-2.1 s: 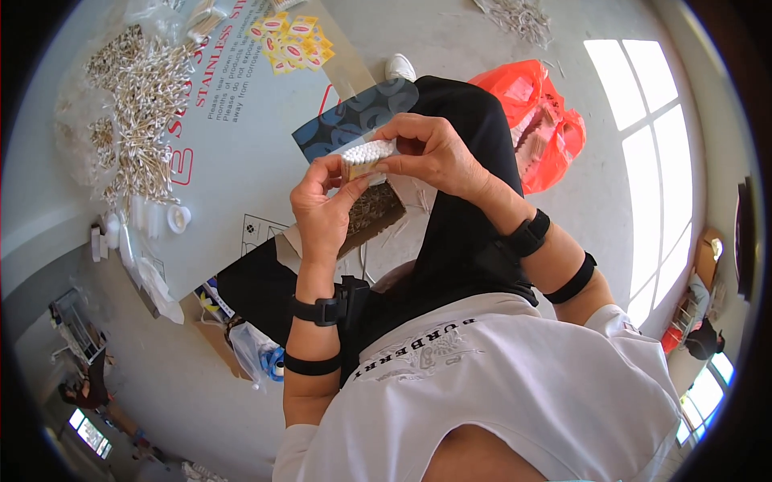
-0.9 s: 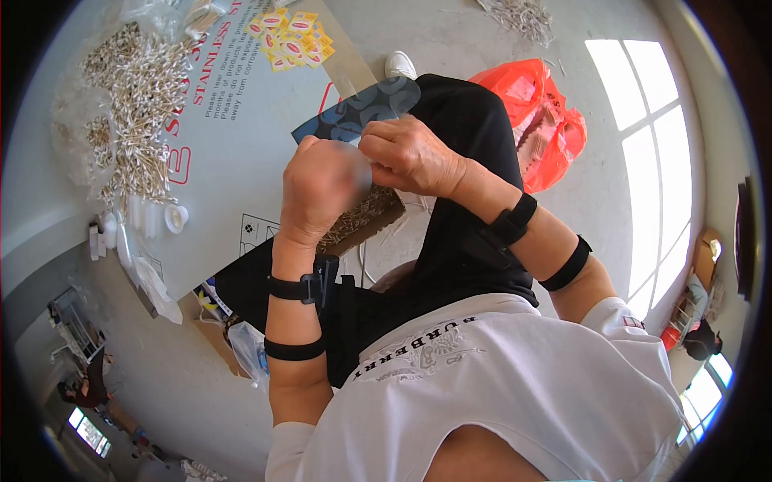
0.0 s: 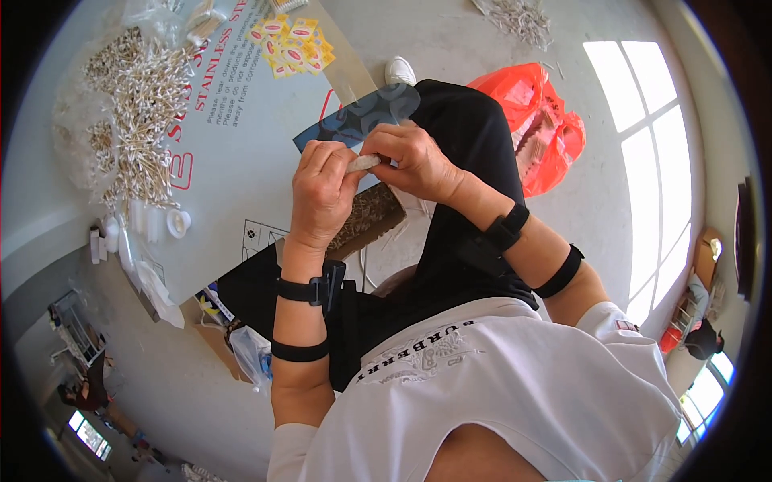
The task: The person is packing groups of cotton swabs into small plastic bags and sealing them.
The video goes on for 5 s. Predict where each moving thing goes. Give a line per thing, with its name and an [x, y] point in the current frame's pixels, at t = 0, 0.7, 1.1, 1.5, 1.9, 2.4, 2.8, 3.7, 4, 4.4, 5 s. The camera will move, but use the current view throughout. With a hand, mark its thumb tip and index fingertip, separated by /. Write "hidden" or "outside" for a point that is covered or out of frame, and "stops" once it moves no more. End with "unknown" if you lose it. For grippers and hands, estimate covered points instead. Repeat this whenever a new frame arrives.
clear bag of cotton swabs with yellow label: [363, 164] [360, 166] [361, 166] [364, 164] [361, 165] [330, 128] stops
clear bag of cotton swabs with yellow label: [288, 4] [288, 4] [288, 4] [288, 4] [288, 4] [288, 4] [299, 2] [326, 17] [339, 13] [334, 8] [340, 15]
left hand: [363, 172]/[357, 156] [363, 173]/[354, 150] [360, 174]/[353, 156] [355, 172]/[352, 153] [361, 171]/[357, 157] [294, 89]/[286, 81] [289, 8]/[276, 15] [325, 33]/[312, 14] [335, 32]/[321, 9] [325, 22]/[318, 14] [311, 20]/[316, 19]
right hand: [374, 170]/[369, 157] [379, 170]/[375, 156] [377, 173]/[364, 152] [371, 173]/[364, 151] [376, 169]/[372, 156] [332, 61]/[338, 59] [304, 3]/[313, 2] [338, 27]/[330, 5] [349, 27]/[340, 8] [344, 14]/[335, 12] [340, 18]/[332, 25]

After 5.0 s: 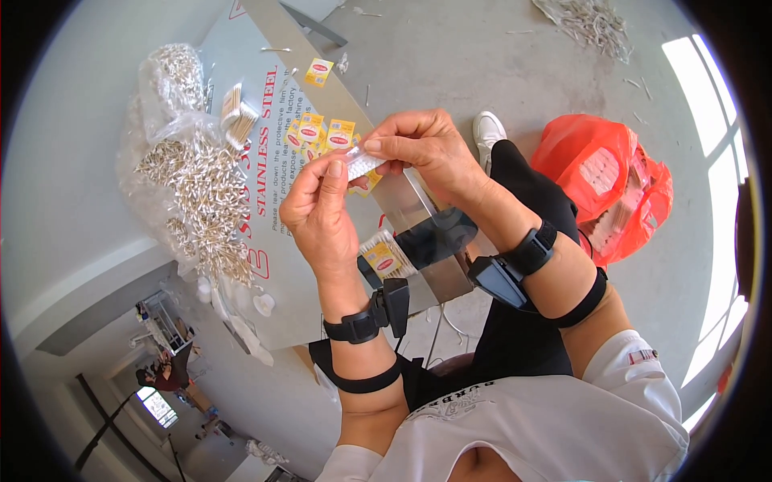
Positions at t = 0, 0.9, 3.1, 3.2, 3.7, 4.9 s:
clear bag of cotton swabs with yellow label: [384, 258] [384, 258] [382, 255] [379, 259] [365, 308] [376, 302]
clear bag of cotton swabs with yellow label: [362, 163] [346, 167] [264, 102] stops
left hand: [334, 161]/[342, 150] [353, 175]/[338, 160] [368, 245]/[368, 241] [386, 241]/[377, 235] [374, 286]/[351, 272] [370, 280]/[365, 262]
right hand: [369, 144]/[364, 150] [359, 174]/[354, 157] [413, 237]/[419, 224] [400, 240]/[410, 225] [378, 282]/[371, 265] [382, 259]/[383, 254]

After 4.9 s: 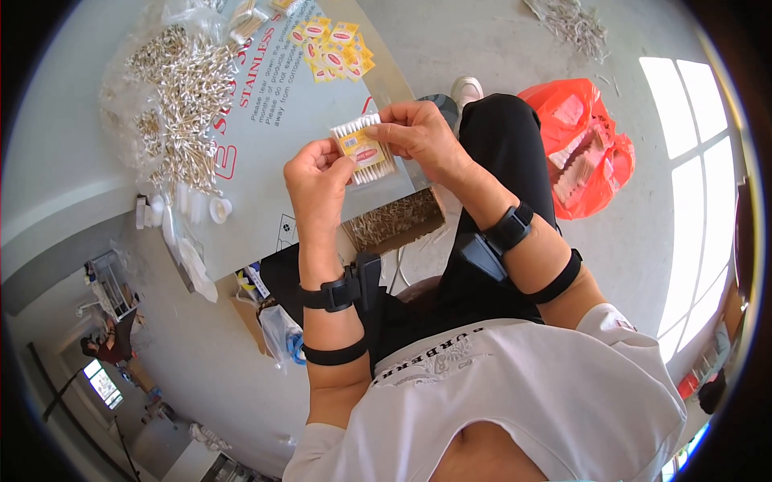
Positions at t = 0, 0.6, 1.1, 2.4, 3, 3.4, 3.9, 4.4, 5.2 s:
clear bag of cotton swabs with yellow label: [363, 151] [367, 152] [372, 152] [369, 153] [367, 154] [367, 160] [368, 161] [368, 168] [370, 151]
left hand: [351, 155]/[347, 141] [351, 162]/[346, 139] [356, 170]/[353, 144] [372, 156]/[363, 143] [371, 157]/[361, 144] [368, 163]/[362, 150] [362, 165]/[358, 152] [361, 174]/[357, 163] [372, 161]/[363, 150]
right hand: [368, 128]/[368, 130] [369, 156]/[369, 146] [369, 153]/[366, 145] [375, 177]/[369, 162] [376, 159]/[368, 146] [378, 160]/[370, 149] [381, 165]/[377, 152] [384, 171]/[378, 160] [379, 157]/[377, 144]

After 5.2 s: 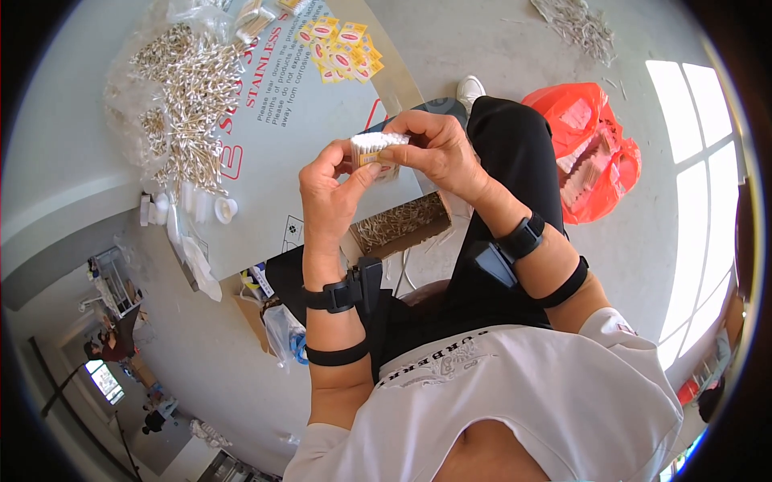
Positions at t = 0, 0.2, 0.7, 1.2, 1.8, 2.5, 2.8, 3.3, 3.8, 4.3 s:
clear bag of cotton swabs with yellow label: [378, 154] [377, 155] [368, 138] [373, 149] [375, 159] [376, 161] [377, 159] [379, 166] stops
left hand: [379, 164]/[370, 153] [379, 163]/[373, 151] [368, 151]/[353, 139] [380, 160]/[365, 141] [381, 164]/[370, 154] [387, 161]/[379, 152] [389, 159]/[380, 150] [379, 169]/[372, 158] [367, 169]/[366, 160] [375, 170]/[371, 158]
right hand: [386, 161]/[385, 148] [387, 140]/[381, 127] [384, 147]/[379, 123] [387, 155]/[381, 135] [392, 165]/[387, 150] [392, 167]/[385, 152] stops

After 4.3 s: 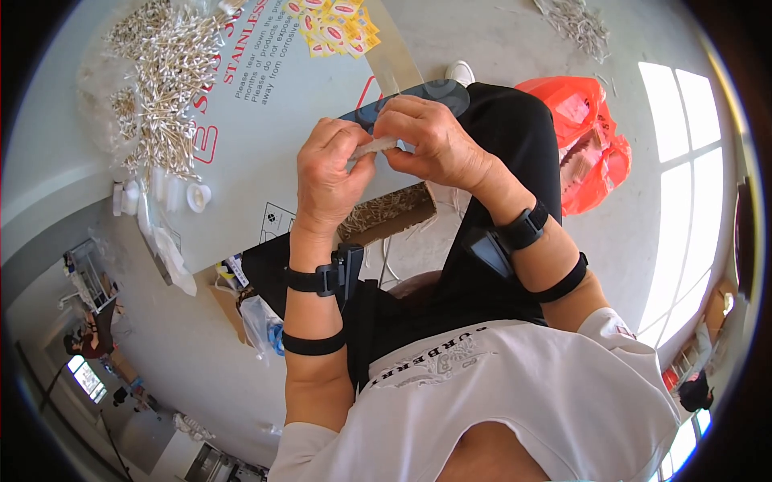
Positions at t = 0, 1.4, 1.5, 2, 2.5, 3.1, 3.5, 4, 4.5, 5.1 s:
clear bag of cotton swabs with yellow label: [374, 147] hidden hidden [373, 149] [379, 155] [386, 154] [391, 154] [397, 154] [390, 178] [367, 251]
left hand: [368, 152]/[365, 139] [441, 130]/[421, 78] [442, 137]/[422, 85] [332, 113]/[320, 89] [357, 147]/[344, 146] [414, 122]/[399, 76] [457, 153]/[451, 98] [386, 140]/[386, 116] [382, 189]/[372, 176] [378, 246]/[358, 239]
right hand: [394, 149]/[387, 134] [426, 79]/[428, 68] [424, 81]/[426, 71] [430, 106]/[435, 110] [398, 131]/[413, 131] [425, 133]/[421, 130] [466, 137]/[460, 130] [415, 182]/[411, 184] [394, 189]/[393, 169] [389, 244]/[384, 230]

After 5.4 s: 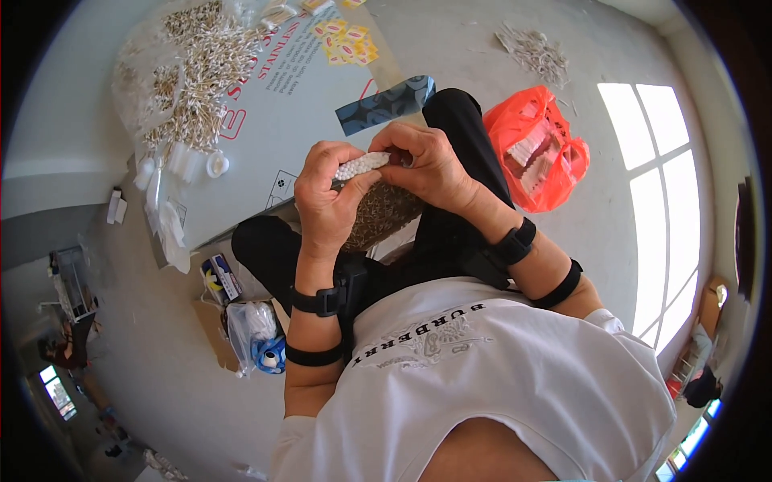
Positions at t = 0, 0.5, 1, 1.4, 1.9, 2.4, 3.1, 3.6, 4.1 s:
clear bag of cotton swabs with yellow label: [361, 166] [361, 160] [370, 174] [366, 159] [363, 162] [341, 158] [352, 155] [348, 138] [350, 139]
left hand: [374, 172]/[358, 159] [363, 165]/[352, 156] [356, 157]/[357, 161] [348, 155]/[353, 166] [366, 158]/[348, 153] [361, 158]/[339, 156] [360, 161]/[341, 151] [349, 143]/[341, 131] [352, 141]/[348, 140]
right hand: [379, 175]/[378, 154] [372, 167]/[374, 156] [367, 150]/[367, 151] [379, 144]/[378, 138] [370, 152]/[363, 139] [364, 165]/[356, 142] [360, 166]/[358, 149] [357, 141]/[351, 128] [357, 142]/[360, 137]

